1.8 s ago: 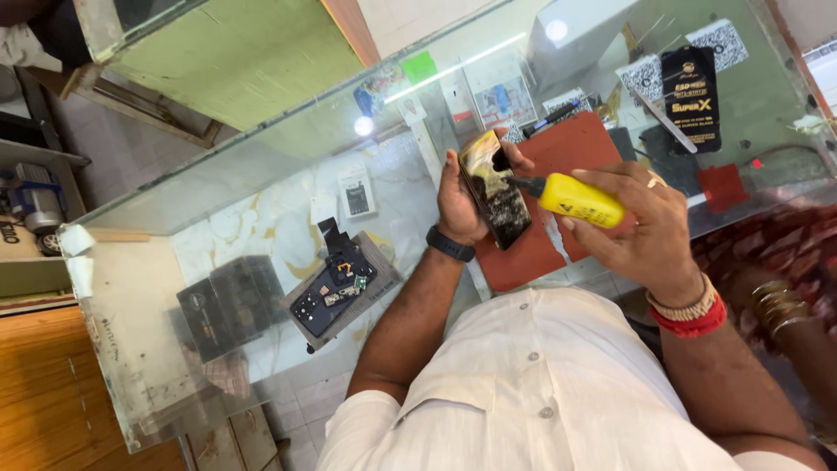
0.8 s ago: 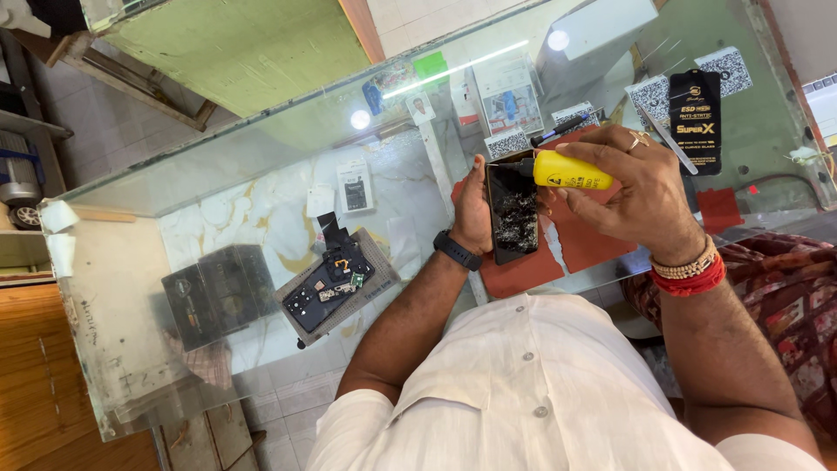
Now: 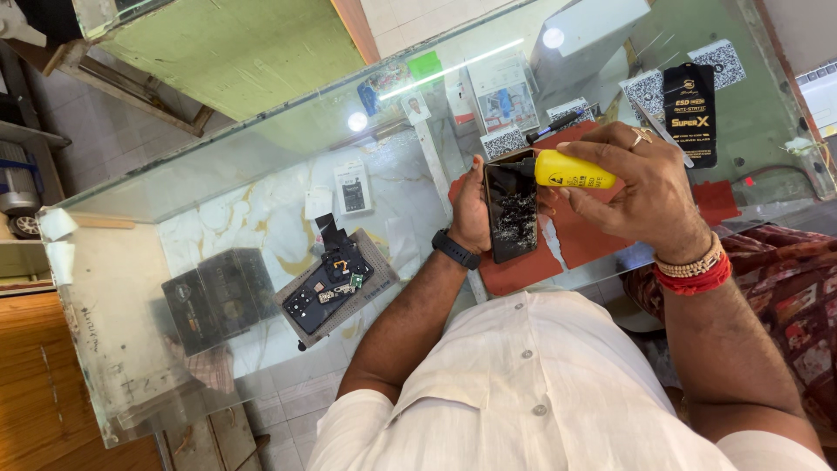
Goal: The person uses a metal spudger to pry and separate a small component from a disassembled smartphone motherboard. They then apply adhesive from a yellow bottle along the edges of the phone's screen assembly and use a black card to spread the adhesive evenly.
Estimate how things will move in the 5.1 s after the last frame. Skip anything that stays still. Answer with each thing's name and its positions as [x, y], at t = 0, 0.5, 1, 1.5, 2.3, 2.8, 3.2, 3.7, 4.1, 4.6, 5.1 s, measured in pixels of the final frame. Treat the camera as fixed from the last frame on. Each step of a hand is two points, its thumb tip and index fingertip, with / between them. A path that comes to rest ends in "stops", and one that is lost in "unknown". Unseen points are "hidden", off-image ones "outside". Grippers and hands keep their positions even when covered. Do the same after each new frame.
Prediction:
cracked black phone screen assembly: [511, 205] [511, 208] [514, 210] [512, 210] [511, 212] [511, 214] [511, 212] [512, 212] [503, 209] [492, 203] [493, 204]
yellow bottle with needle tip: [570, 170] [577, 174] [579, 174] [583, 175] [599, 175] [607, 173] [611, 170] [614, 175] [598, 186] [559, 193] [557, 195]
left hand: [476, 156]/[535, 158] [475, 158]/[538, 159] [477, 160]/[541, 162] [474, 160]/[543, 162] [470, 161]/[544, 160] [469, 161]/[543, 161] [462, 160]/[542, 161] [460, 161]/[536, 159] [446, 159]/[523, 153] [431, 158]/[498, 141] [433, 158]/[496, 143]
right hand: [568, 189]/[564, 145] [575, 192]/[571, 148] [578, 191]/[574, 147] [580, 193]/[577, 150] [595, 191]/[595, 148] [602, 189]/[602, 146] [607, 185]/[607, 143] [608, 189]/[612, 148] [590, 201]/[606, 158] [545, 204]/[567, 163] [543, 205]/[563, 165]

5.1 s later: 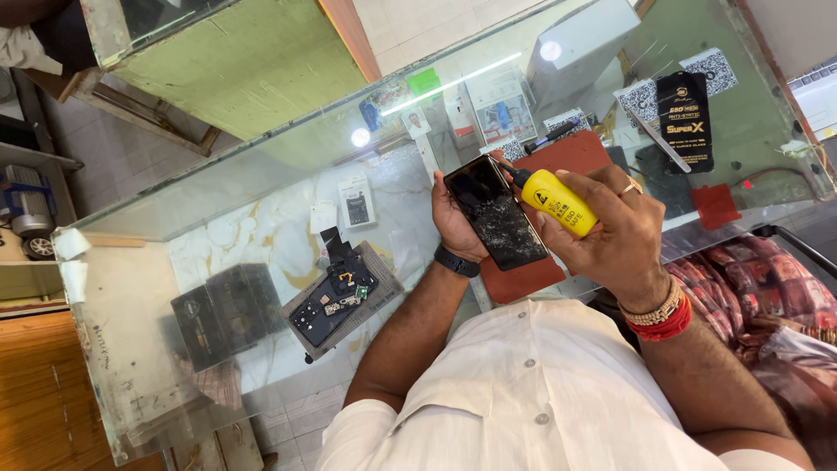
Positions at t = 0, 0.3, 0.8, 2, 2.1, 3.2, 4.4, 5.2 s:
cracked black phone screen assembly: [494, 213] [493, 214] [490, 213] [482, 210] [481, 210] [476, 207] stops
yellow bottle with needle tip: [556, 201] [553, 209] [548, 214] [540, 237] [540, 238] [536, 241] [537, 246] [541, 248]
left hand: [434, 170]/[496, 154] [434, 172]/[496, 157] [428, 171]/[495, 157] [420, 171]/[488, 153] [419, 171]/[486, 153] [414, 170]/[480, 152] [413, 170]/[473, 149] [409, 169]/[470, 145]
right hand: [543, 211]/[561, 171] [542, 219]/[559, 179] [539, 225]/[555, 185] [533, 244]/[545, 211] [533, 246]/[545, 211] [530, 246]/[540, 216] [532, 253]/[541, 222] [535, 255]/[544, 222]

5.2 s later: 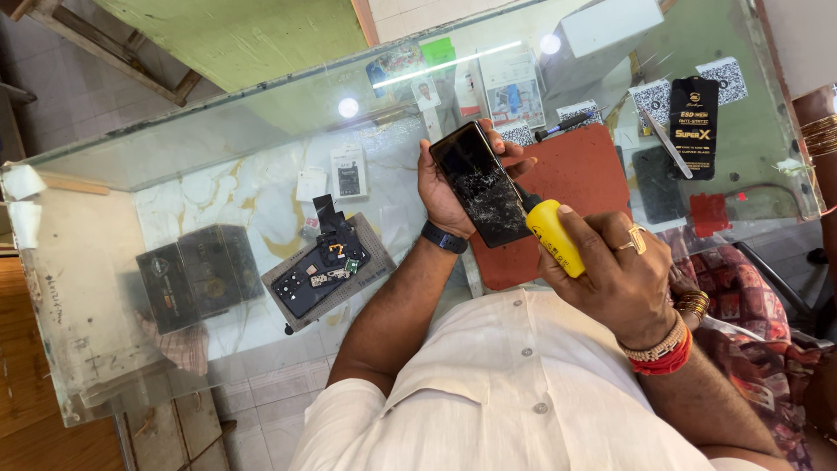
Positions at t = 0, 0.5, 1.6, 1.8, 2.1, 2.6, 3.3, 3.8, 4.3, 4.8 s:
cracked black phone screen assembly: [480, 184] [478, 182] [478, 180] [479, 180] [478, 179] [476, 178] [474, 177] [472, 175] stops
yellow bottle with needle tip: [555, 235] [554, 239] [559, 247] [561, 246] [562, 248] [562, 252] [566, 256] [568, 260] stops
left hand: [420, 140]/[488, 122] [419, 140]/[485, 123] [415, 140]/[483, 119] [415, 140]/[483, 117] [415, 139]/[482, 116] [411, 137]/[477, 114] [411, 138]/[475, 114] [408, 138]/[472, 114] [403, 135]/[467, 109] [403, 139]/[462, 104]
right hand: [546, 242]/[563, 209] [547, 244]/[563, 212] [551, 250]/[569, 219] [553, 250]/[568, 219] [554, 252]/[569, 221] [554, 255]/[572, 225] [558, 260]/[575, 229] [560, 264]/[576, 234] stops

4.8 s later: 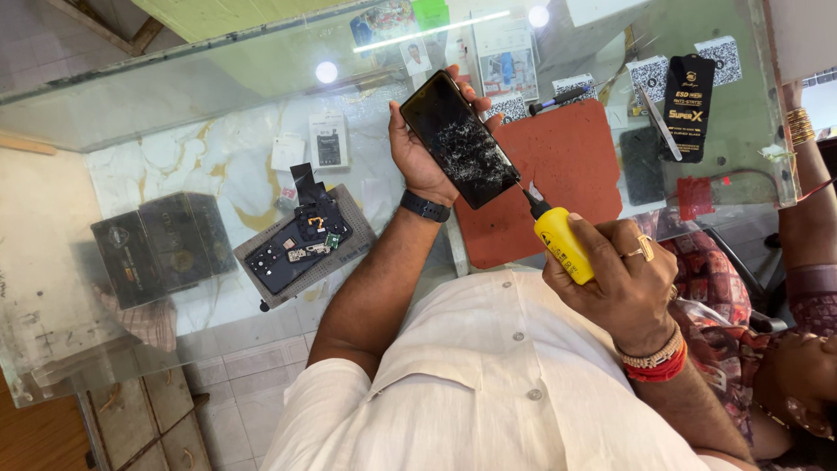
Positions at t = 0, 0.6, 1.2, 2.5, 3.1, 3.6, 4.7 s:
yellow bottle with needle tip: [562, 242] [562, 239] [551, 248] [548, 248] [554, 242] [561, 237] [578, 223]
right hand: [555, 243]/[575, 213] [555, 243]/[574, 211] [542, 256]/[558, 220] [537, 256]/[554, 220] [545, 252]/[560, 213] [552, 245]/[568, 208] [568, 231]/[588, 195]

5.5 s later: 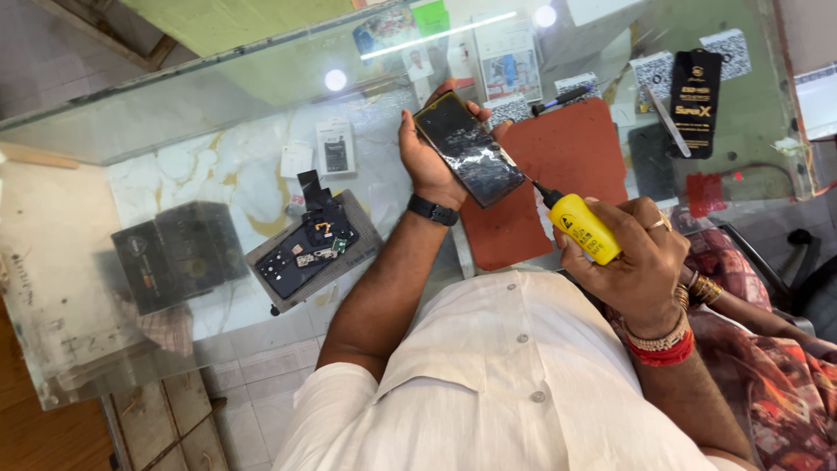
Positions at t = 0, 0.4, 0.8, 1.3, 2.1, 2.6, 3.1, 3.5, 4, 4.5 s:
cracked black phone screen assembly: [468, 149] [471, 151] [487, 143] [491, 138] [492, 136] [493, 134] [498, 142] [502, 149] stops
yellow bottle with needle tip: [581, 225] [544, 224] [529, 192] [526, 176] [529, 174] [532, 182] [546, 203] [554, 216] [569, 230] [578, 244]
left hand: [404, 108]/[452, 80] [408, 115]/[454, 88] [435, 114]/[472, 91] [444, 113]/[477, 89] [452, 112]/[478, 90] [454, 109]/[475, 92] [454, 113]/[474, 95] [454, 116]/[472, 96] [449, 117]/[472, 96] [447, 118]/[471, 96]
right hand: [568, 233]/[590, 199] [532, 234]/[552, 199] [519, 203]/[540, 165] [515, 186]/[535, 149] [519, 184]/[538, 145] [525, 189]/[540, 152] [539, 210]/[555, 176] [545, 223]/[563, 190] [562, 237]/[580, 208] [571, 248]/[590, 220]

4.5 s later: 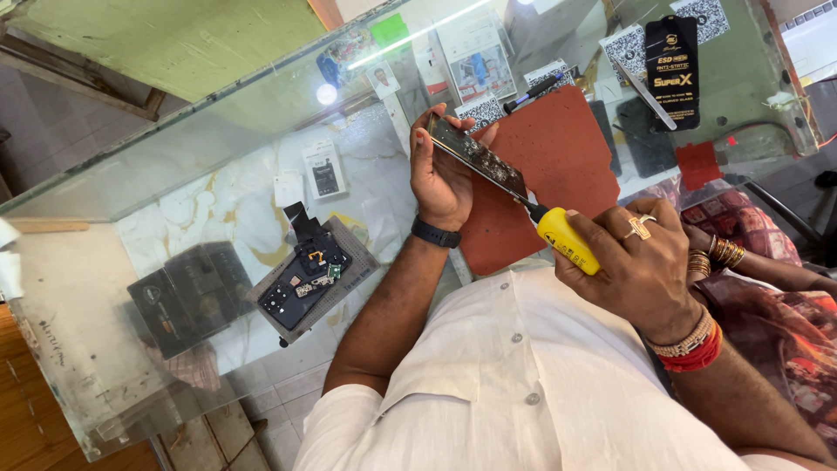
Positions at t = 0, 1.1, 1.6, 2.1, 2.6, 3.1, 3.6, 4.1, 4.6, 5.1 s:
cracked black phone screen assembly: [477, 158] [471, 152] [477, 160] [499, 128] [515, 108] [496, 136] [460, 161] [470, 153] [479, 135] [476, 125]
yellow bottle with needle tip: [565, 239] [612, 179] [619, 188] outside outside outside stops
left hand: [416, 133]/[439, 106] [405, 125]/[444, 96] [413, 130]/[455, 101] [434, 95]/[482, 62] [450, 78]/[494, 41] [431, 79]/[488, 67] [415, 112]/[485, 136] [418, 84]/[478, 96] [439, 63]/[490, 76] [452, 49]/[504, 69]
right hand: [558, 245]/[571, 216] [639, 194]/[632, 160] [610, 217]/[649, 188] outside outside [725, 99]/[754, 78] [455, 344]/[334, 264] [416, 429]/[366, 337] [500, 330]/[457, 273] [532, 190]/[547, 190]

